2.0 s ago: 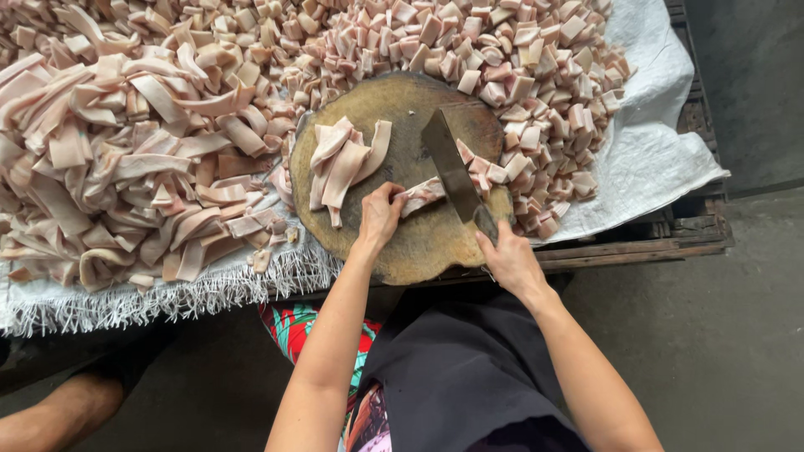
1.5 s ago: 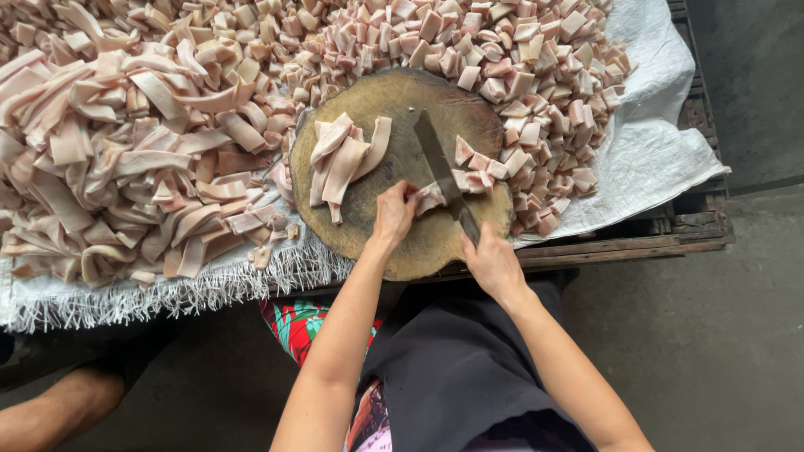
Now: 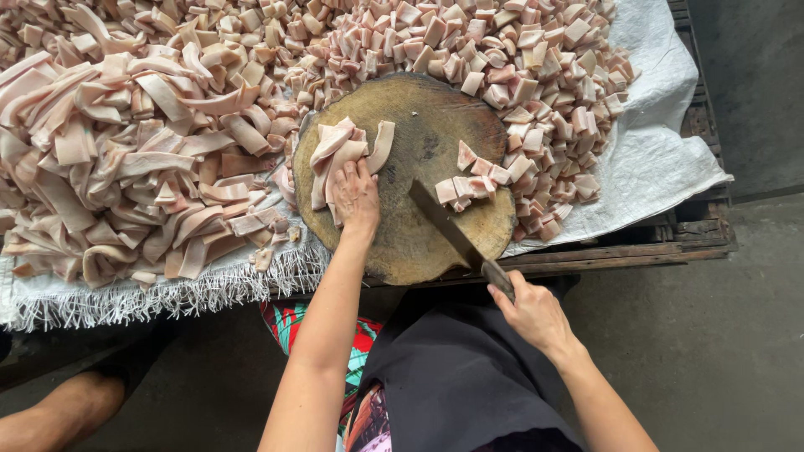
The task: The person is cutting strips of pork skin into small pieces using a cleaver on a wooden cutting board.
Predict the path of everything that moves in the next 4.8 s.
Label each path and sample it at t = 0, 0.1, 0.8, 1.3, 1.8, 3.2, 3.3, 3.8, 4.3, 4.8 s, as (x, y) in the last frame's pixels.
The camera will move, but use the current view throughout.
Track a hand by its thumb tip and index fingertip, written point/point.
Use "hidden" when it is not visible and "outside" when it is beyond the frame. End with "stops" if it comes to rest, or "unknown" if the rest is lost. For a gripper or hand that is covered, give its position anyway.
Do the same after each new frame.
cleaver: (460, 239) (470, 219) (482, 179) (483, 179) (484, 179) (459, 131) (448, 177) (477, 115) (477, 134) (453, 187)
narrow curved pork skin strip: (381, 148) (381, 148) (414, 176) (420, 184) (415, 212) (430, 204) (427, 204) (427, 207) (436, 206) (426, 214)
left hand: (376, 178)/(360, 160) (375, 175)/(359, 164) (419, 220)/(420, 208) (417, 214)/(410, 202) (406, 245)/(396, 217) (402, 213)/(401, 204) (402, 214)/(400, 205) (407, 213)/(405, 207) (417, 212)/(414, 203) (407, 214)/(406, 199)
right hand: (493, 288)/(506, 283) (497, 269)/(514, 268) (492, 239)/(510, 241) (493, 238)/(511, 239) (493, 237)/(509, 237) (476, 220)/(487, 219) (464, 231)/(484, 228) (485, 218)/(497, 221) (493, 226)/(507, 222) (475, 248)/(491, 249)

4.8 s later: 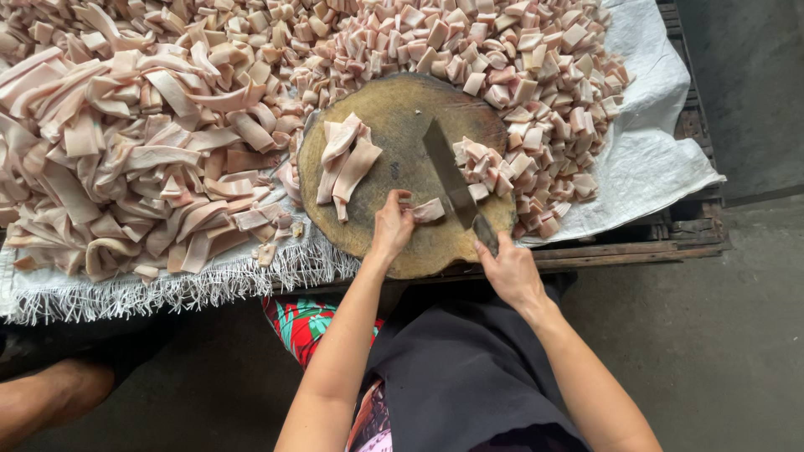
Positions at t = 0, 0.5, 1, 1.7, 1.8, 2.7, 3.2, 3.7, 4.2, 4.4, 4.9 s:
cleaver: (454, 183) (428, 197) (436, 148) (446, 191) (444, 210) (532, 167) (535, 164) (538, 153) (510, 162) (503, 174) (495, 171)
wide pork skin strip: (356, 169) (356, 169) (356, 169) (356, 169) (356, 169) (356, 169) (356, 169) (356, 169) (356, 169) (385, 154) (433, 160)
bunch of chopped pork skin pieces: (484, 167) (484, 167) (484, 167) (484, 167) (484, 167) (526, 145) (548, 18) outside hidden hidden hidden
left hand: (408, 211)/(407, 195) (402, 215)/(400, 210) (401, 216)/(396, 211) (431, 224)/(419, 209) (424, 217)/(418, 207) (480, 206)/(460, 174) (496, 125)/(517, 83) (502, 77)/(515, 47) (381, 126)/(377, 124) (375, 191)/(366, 167) (405, 174)/(412, 173)
right hand: (476, 243)/(491, 245) (449, 256)/(471, 249) (455, 243)/(469, 246) (472, 260)/(484, 257) (470, 268)/(483, 262) (533, 234)/(545, 235) (532, 222)/(541, 227) (538, 215)/(544, 210) (521, 226)/(528, 226) (511, 233)/(524, 228) (504, 234)/(519, 233)

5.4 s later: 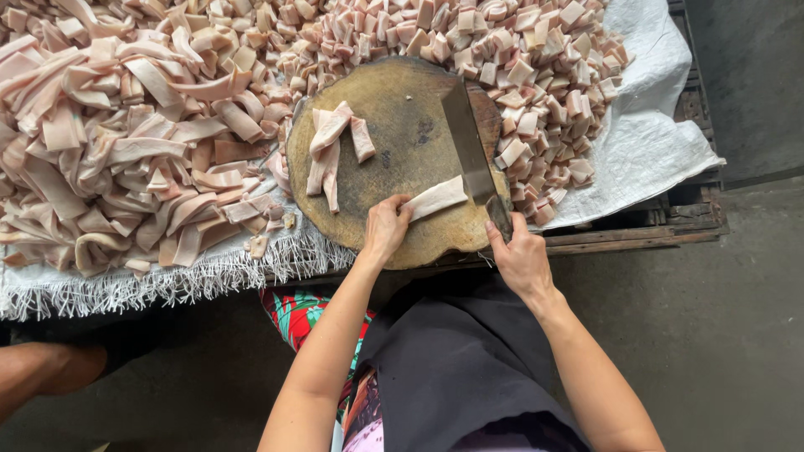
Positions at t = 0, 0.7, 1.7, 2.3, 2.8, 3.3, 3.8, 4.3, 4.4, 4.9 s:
cleaver: (471, 156) (470, 128) (445, 172) (434, 174) (453, 186) (473, 170) (477, 168) (478, 162) stops
folded pork skin strip: (330, 128) (330, 128) (330, 128) (330, 128) (330, 128) (334, 133) (457, 148) (425, 181) stops
short pork skin strip: (362, 138) (362, 138) (362, 138) (362, 138) (365, 142) (366, 142) (444, 157) (386, 192) stops
left hand: (409, 204)/(405, 195) (411, 196)/(408, 193) (422, 188)/(418, 188) (421, 185)/(418, 183) (373, 155)/(355, 146) (375, 153)/(361, 145) (442, 155)/(451, 149) (379, 198)/(379, 177) (397, 197)/(397, 182) (396, 202)/(391, 186)
right hand: (488, 223)/(499, 222) (490, 207)/(501, 207) (460, 228)/(480, 222) (452, 227)/(473, 220) (479, 251)/(491, 248) (489, 229)/(504, 230) (489, 226)/(504, 229) (491, 222)/(506, 222) (490, 223)/(505, 224) (488, 221)/(499, 226)

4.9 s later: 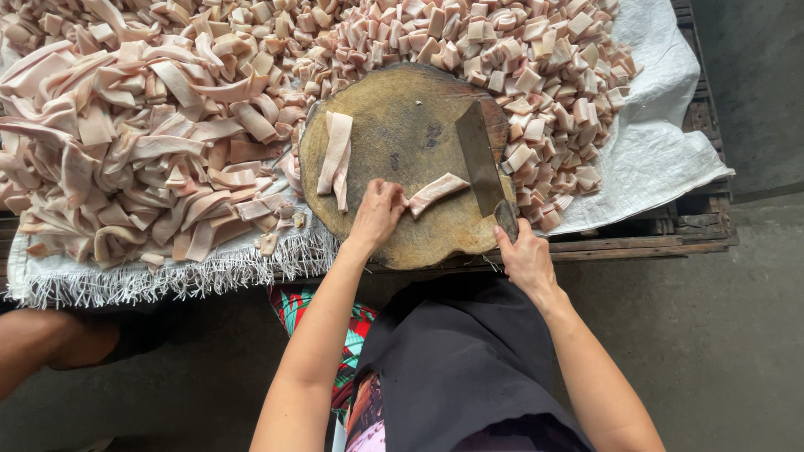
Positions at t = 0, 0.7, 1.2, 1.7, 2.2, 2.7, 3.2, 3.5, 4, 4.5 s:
cleaver: (484, 168) (412, 194) (453, 184) (450, 112) (434, 150) (529, 161) (469, 181) (435, 190) (422, 176) (429, 190)
folded pork skin strip: (437, 192) (437, 192) (437, 192) (437, 192) (437, 192) (465, 171) (377, 191) (369, 201) stops
short pork skin strip: (398, 198) (374, 192) (420, 192) (421, 197) (419, 194) (421, 185) (421, 185) (415, 186) (423, 184) (423, 184)
left hand: (403, 206)/(399, 191) (374, 187)/(383, 184) (409, 195)/(409, 187) (405, 199)/(403, 197) (407, 199)/(404, 195) (470, 201)/(452, 185) (374, 208)/(362, 205) (414, 191)/(405, 174) (408, 195)/(404, 187) (408, 190)/(404, 182)
right hand: (495, 227)/(506, 232) (432, 254)/(449, 255) (469, 247)/(479, 249) (463, 223)/(474, 220) (451, 214)/(459, 222) (524, 235)/(527, 242) (482, 248)/(489, 246) (455, 250)/(472, 247) (451, 231)/(467, 223) (453, 249)/(469, 240)

